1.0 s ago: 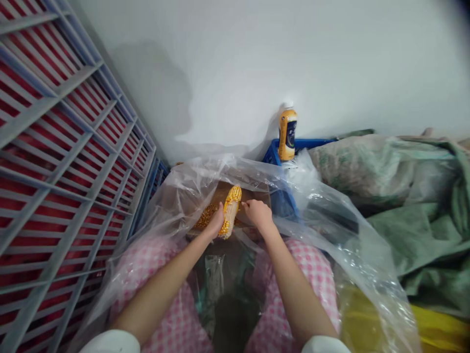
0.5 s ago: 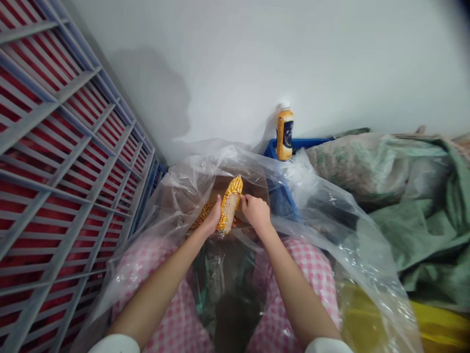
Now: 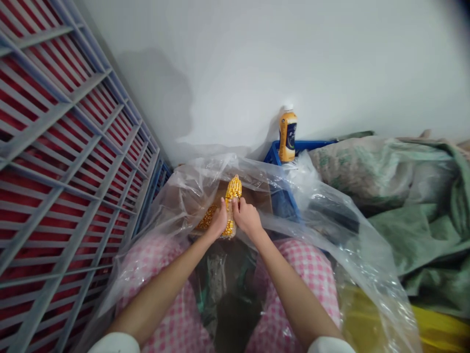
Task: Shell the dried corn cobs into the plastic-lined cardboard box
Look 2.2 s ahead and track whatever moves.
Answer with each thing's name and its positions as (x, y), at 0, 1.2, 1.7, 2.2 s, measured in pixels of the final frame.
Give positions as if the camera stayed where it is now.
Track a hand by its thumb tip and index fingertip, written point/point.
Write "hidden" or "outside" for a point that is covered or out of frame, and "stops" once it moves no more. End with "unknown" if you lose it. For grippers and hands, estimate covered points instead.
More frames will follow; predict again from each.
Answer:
partly shelled corn cob: (231, 206) (224, 205) (228, 201) (223, 218)
right hand: (234, 201)/(237, 206) (237, 197)/(240, 209) (243, 196)/(239, 196) (240, 219)/(234, 218)

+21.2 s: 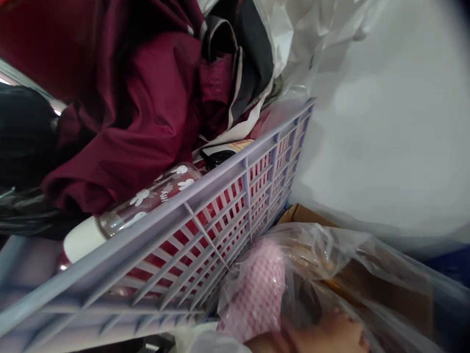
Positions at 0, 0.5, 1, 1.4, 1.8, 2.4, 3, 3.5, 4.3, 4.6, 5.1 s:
clear plastic sheet: (323, 284) (323, 284) (377, 333) (356, 340) stops
left hand: (365, 344)/(366, 340) (340, 289)/(344, 293) (349, 297)/(353, 295) outside outside outside outside outside (363, 319)/(386, 335) outside unknown

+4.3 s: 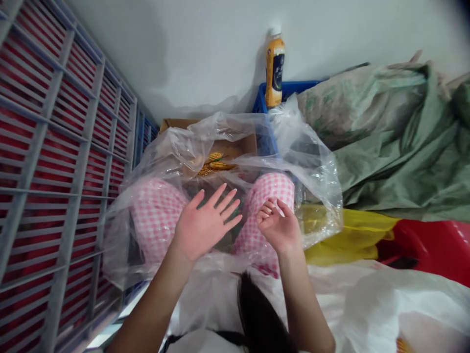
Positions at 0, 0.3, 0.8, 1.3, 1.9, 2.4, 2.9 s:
clear plastic sheet: (231, 188) (231, 188) (231, 188) (231, 188) (231, 188) (225, 195) (219, 188)
left hand: (209, 190)/(226, 184) (232, 197)/(249, 189) unknown
right hand: (275, 201)/(277, 201) (256, 208)/(245, 206) (252, 210)/(250, 211) (248, 221)/(247, 212) (251, 220)/(249, 212) (260, 228)/(261, 213) (255, 170)/(234, 169)

